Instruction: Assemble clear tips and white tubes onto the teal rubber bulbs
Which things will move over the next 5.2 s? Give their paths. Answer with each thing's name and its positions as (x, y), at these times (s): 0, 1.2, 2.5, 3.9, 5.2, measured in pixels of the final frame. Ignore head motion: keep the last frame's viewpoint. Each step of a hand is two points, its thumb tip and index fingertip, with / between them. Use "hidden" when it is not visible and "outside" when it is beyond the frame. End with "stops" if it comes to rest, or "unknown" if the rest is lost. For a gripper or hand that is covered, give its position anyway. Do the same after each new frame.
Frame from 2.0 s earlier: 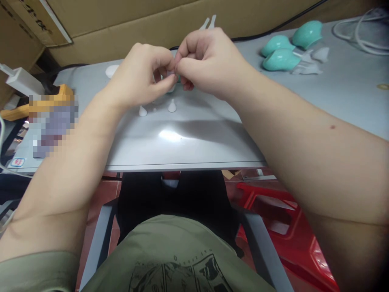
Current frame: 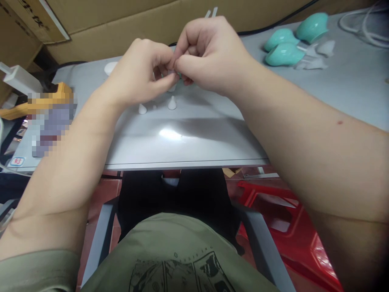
clear plastic connector: hidden (169, 73) (168, 72) (169, 60) (165, 52)
left hand: (171, 80)/(172, 84) (167, 84)/(164, 87) (163, 78)/(161, 83) (216, 72)/(237, 24) (207, 80)/(224, 14)
right hand: (184, 66)/(178, 59) (189, 68)/(180, 61) (187, 69)/(180, 61) (174, 61)/(168, 51) (175, 43)/(173, 44)

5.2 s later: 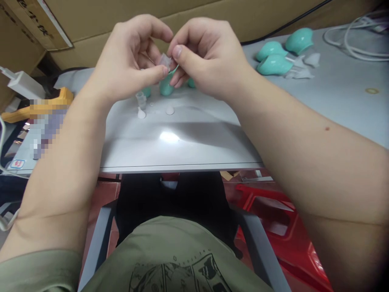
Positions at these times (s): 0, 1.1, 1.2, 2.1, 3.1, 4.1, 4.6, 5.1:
clear plastic connector: (165, 62) (127, 82) (127, 85) (134, 95) (148, 83) (153, 84) (154, 84) (157, 85)
tiny translucent valve insert: (153, 113) (153, 113) (153, 113) (153, 113) (153, 76) (156, 77) (159, 76) (160, 78)
left hand: (204, 90)/(219, 30) (131, 88)/(124, 79) (139, 84)/(141, 68) (134, 101)/(127, 95) (191, 68)/(185, 71) (166, 70)/(167, 63) (202, 61)/(196, 49) (164, 95)/(161, 77)
right hand: (175, 53)/(173, 54) (162, 104)/(159, 108) (162, 106)/(158, 109) (164, 109)/(157, 110) (150, 77)/(153, 80) (136, 102)/(146, 94) (159, 78)/(166, 76) (165, 81)/(169, 78)

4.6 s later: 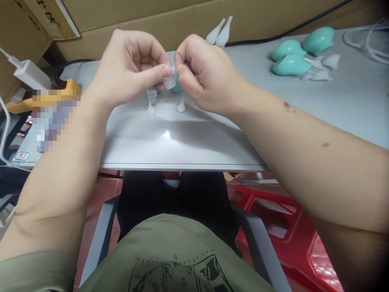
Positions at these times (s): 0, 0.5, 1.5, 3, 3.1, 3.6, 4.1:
clear plastic connector: (170, 79) (172, 80) (170, 80) (175, 73) (172, 72) (175, 92) (174, 95)
left hand: (234, 54)/(219, 42) (180, 91)/(178, 71) (214, 129)/(228, 51) (228, 110)/(237, 66) (221, 112)/(232, 70) (175, 92)/(175, 93) (176, 95)/(176, 93)
right hand: (174, 73)/(181, 71) (180, 77)/(185, 73) (180, 76)/(182, 75) (183, 68)/(185, 61) (193, 67)/(197, 50) (189, 95)/(191, 97) (167, 107)/(170, 98)

